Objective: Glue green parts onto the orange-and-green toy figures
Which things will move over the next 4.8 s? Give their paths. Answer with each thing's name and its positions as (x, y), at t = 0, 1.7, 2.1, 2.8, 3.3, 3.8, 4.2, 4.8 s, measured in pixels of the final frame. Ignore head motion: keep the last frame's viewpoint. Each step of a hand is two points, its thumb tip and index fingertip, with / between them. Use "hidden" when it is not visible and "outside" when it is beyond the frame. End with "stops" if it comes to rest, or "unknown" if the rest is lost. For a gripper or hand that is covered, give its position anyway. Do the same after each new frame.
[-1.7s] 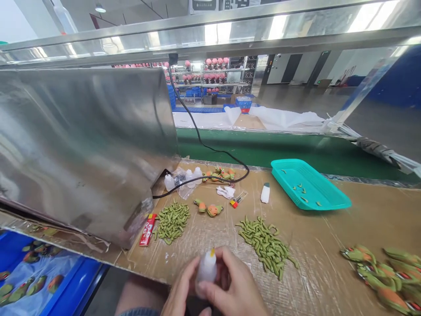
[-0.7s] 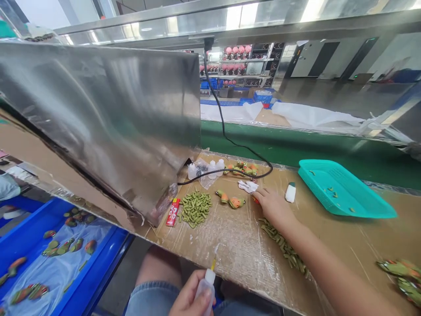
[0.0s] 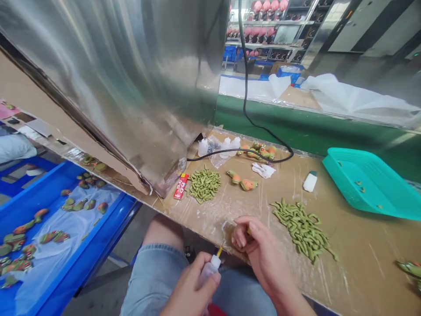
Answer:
translucent glue bottle with yellow nozzle: (209, 272) (198, 266) (199, 264) (200, 267) (202, 258) (195, 268) (203, 283) (207, 286)
clear lighter with red and yellow top: hidden hidden hidden hidden hidden (243, 221) (233, 248) (236, 251)
left hand: (220, 272)/(217, 270) (207, 260)/(209, 268) (204, 267)/(207, 259) (202, 268)/(206, 252) (197, 265)/(204, 247) (205, 271)/(207, 253) (218, 291)/(219, 267) (224, 299)/(227, 277)
right hand: (249, 222)/(236, 221) (218, 236)/(217, 255) (222, 231)/(219, 248) (228, 227)/(224, 244) (223, 225)/(219, 241) (232, 219)/(234, 217) (234, 225)/(221, 225) (237, 228)/(227, 213)

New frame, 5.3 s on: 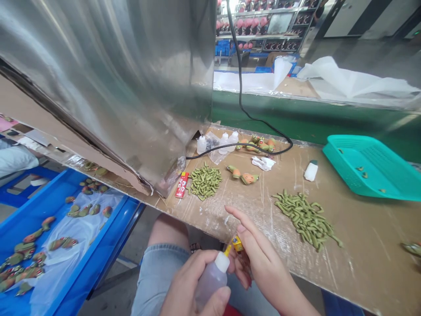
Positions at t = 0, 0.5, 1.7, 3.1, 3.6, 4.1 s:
translucent glue bottle with yellow nozzle: (212, 278) (213, 281) (213, 281) (215, 282) (225, 275) (237, 266)
clear lighter with red and yellow top: (238, 244) (239, 246) (238, 247) (243, 246) (295, 175) (326, 182)
right hand: (237, 222)/(228, 209) (238, 222)/(228, 209) (237, 224)/(226, 213) (241, 223)/(231, 209) (281, 172)/(283, 173) unknown

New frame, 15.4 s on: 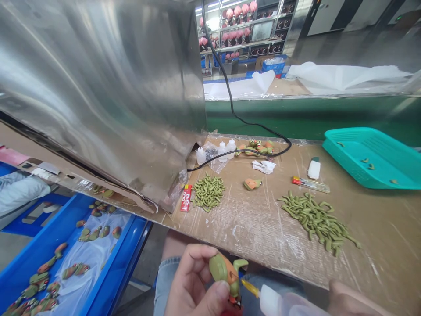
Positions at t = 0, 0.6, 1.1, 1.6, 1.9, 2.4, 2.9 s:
translucent glue bottle with yellow nozzle: hidden hidden (270, 208) (266, 201) (263, 197) stops
orange-and-green toy figure: hidden (228, 276) (216, 259) (199, 255) (189, 257) (192, 259) (192, 259)

